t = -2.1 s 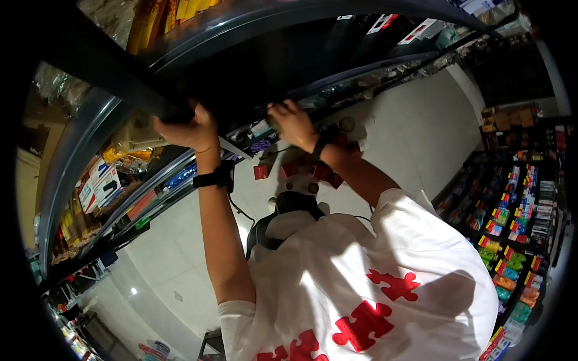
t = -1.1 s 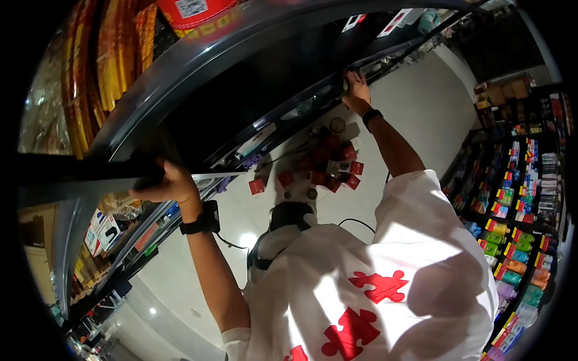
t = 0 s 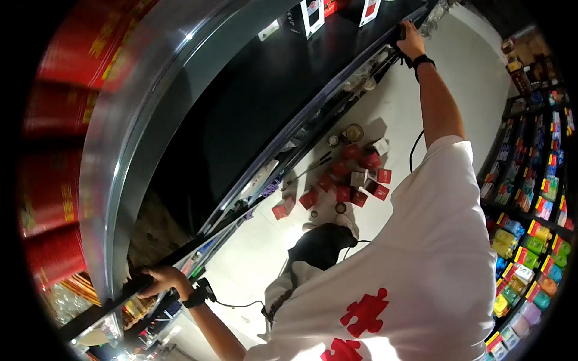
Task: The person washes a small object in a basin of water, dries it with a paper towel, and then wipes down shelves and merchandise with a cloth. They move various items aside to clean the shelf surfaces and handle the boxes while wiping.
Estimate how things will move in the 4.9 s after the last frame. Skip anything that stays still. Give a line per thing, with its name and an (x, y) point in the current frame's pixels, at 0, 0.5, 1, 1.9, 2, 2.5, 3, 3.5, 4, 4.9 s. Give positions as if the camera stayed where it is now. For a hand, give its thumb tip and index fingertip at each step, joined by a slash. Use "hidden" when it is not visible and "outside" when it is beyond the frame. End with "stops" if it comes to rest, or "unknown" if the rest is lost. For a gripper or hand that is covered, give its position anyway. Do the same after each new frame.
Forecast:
dark cleaning cloth with olive-green side: (400, 33) (424, 15) (433, 14) (404, 33) (390, 45) (267, 170) (209, 239) (222, 239) (237, 219) (233, 239)
left hand: (139, 266)/(134, 282) (139, 269)/(132, 293) (137, 272)/(132, 298) (141, 266)/(134, 288) (141, 265)/(135, 285) (148, 258)/(138, 275) (146, 258)/(135, 271) stops
right hand: (399, 34)/(401, 18) (417, 26)/(422, 13) (416, 24)/(424, 10) (389, 55)/(392, 32) (376, 69)/(377, 45) (274, 201)/(256, 184) (229, 245)/(203, 239) (238, 237)/(214, 235) (250, 224)/(228, 212) (239, 239)/(234, 210)

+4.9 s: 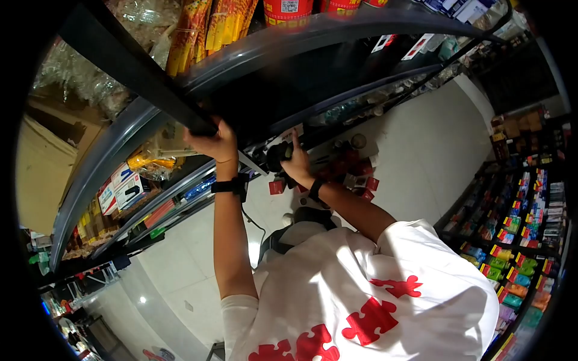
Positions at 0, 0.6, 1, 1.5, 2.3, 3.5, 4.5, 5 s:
dark cleaning cloth with olive-green side: (277, 155) (267, 160) (276, 167) (356, 206) (367, 240) (391, 252) (392, 247) (384, 269)
cream patterned flat item in plastic wrap: (210, 103) (210, 103) (210, 103) (210, 103) (210, 103) (210, 103) (260, 95) (256, 86)
left hand: (213, 114)/(187, 118) (212, 113)/(188, 117) (214, 114)/(188, 118) (216, 114)/(189, 116) (214, 110)/(186, 118) (271, 190)/(246, 183) (302, 91)/(289, 80) (295, 93)/(276, 76)
right hand: (284, 157)/(295, 128) (272, 161)/(290, 127) (283, 168)/(292, 136) (354, 201)/(355, 194) (362, 234)/(364, 238) (389, 249)/(393, 253) (391, 246)/(388, 242) (385, 268)/(384, 262)

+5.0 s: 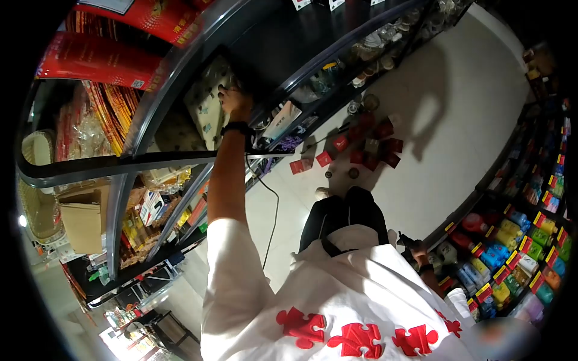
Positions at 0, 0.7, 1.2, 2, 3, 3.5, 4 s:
dark cleaning cloth with olive-green side: (406, 244) (401, 228) (401, 229) (397, 227) (335, 196) (322, 209) (322, 189)
cream patterned flat item in plastic wrap: (210, 102) (168, 135) (180, 137) (162, 159) stops
left hand: (251, 89)/(230, 81) (189, 124)/(186, 109) (184, 131)/(180, 119) (214, 128)/(209, 118) (328, 227)/(308, 174) (305, 219)/(298, 196) (256, 207)/(252, 198)
right hand: (407, 242)/(407, 235) (400, 217)/(400, 226) (400, 220)/(396, 221) (395, 222)/(396, 226) (345, 210)/(341, 174) (314, 207)/(314, 182) (380, 153)/(376, 154)

